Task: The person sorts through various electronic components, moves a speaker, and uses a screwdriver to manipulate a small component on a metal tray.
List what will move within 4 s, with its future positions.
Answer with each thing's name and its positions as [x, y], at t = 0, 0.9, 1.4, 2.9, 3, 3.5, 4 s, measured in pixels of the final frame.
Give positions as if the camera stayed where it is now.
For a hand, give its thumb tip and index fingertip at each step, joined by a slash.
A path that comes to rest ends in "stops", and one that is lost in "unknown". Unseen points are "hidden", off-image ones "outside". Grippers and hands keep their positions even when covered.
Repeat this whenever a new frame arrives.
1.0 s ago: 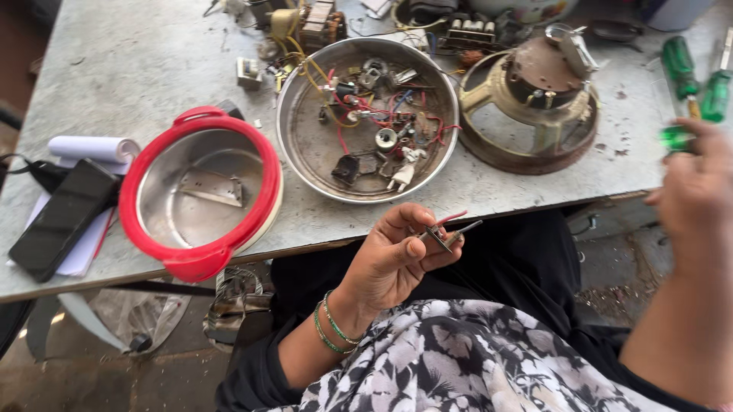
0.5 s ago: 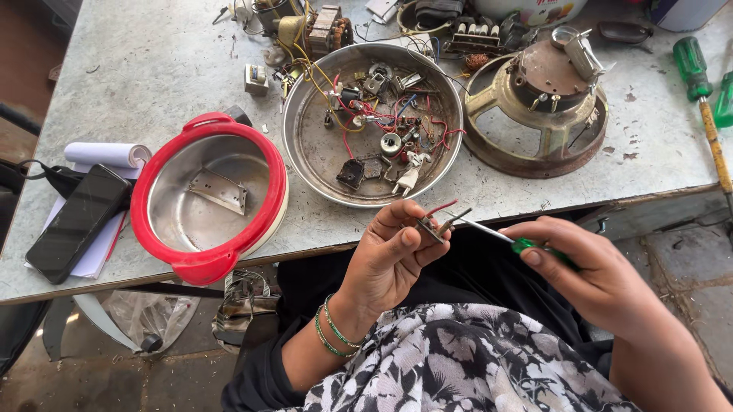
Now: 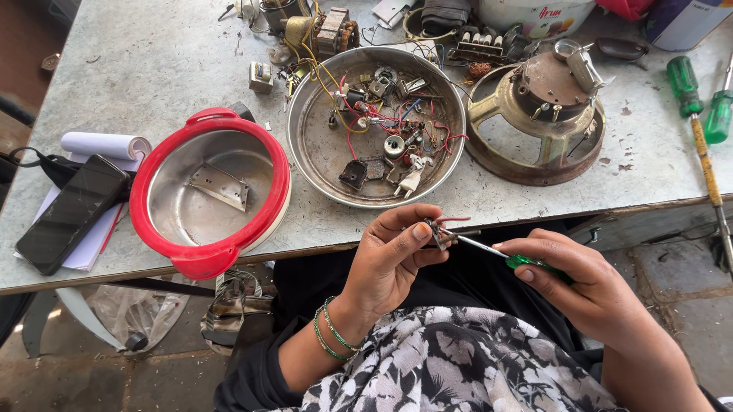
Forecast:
small metal component with red and black wires: [438, 233] [444, 235] [440, 227] [429, 217] [429, 216] [430, 222] [430, 228]
small green-handled screwdriver: [515, 261] [522, 266] [507, 267] [499, 266] [499, 269] [496, 274] [494, 277]
left hand: [420, 226]/[434, 212] [426, 227]/[440, 209] [429, 231]/[433, 210] [413, 215]/[419, 199] [411, 215]/[418, 198] [430, 226]/[429, 205] [430, 233]/[438, 220]
right hand: [519, 273]/[502, 251] [525, 279]/[508, 253] [505, 280]/[490, 252] [485, 278]/[479, 247] [487, 282]/[477, 252] [492, 284]/[471, 258] [502, 286]/[470, 272]

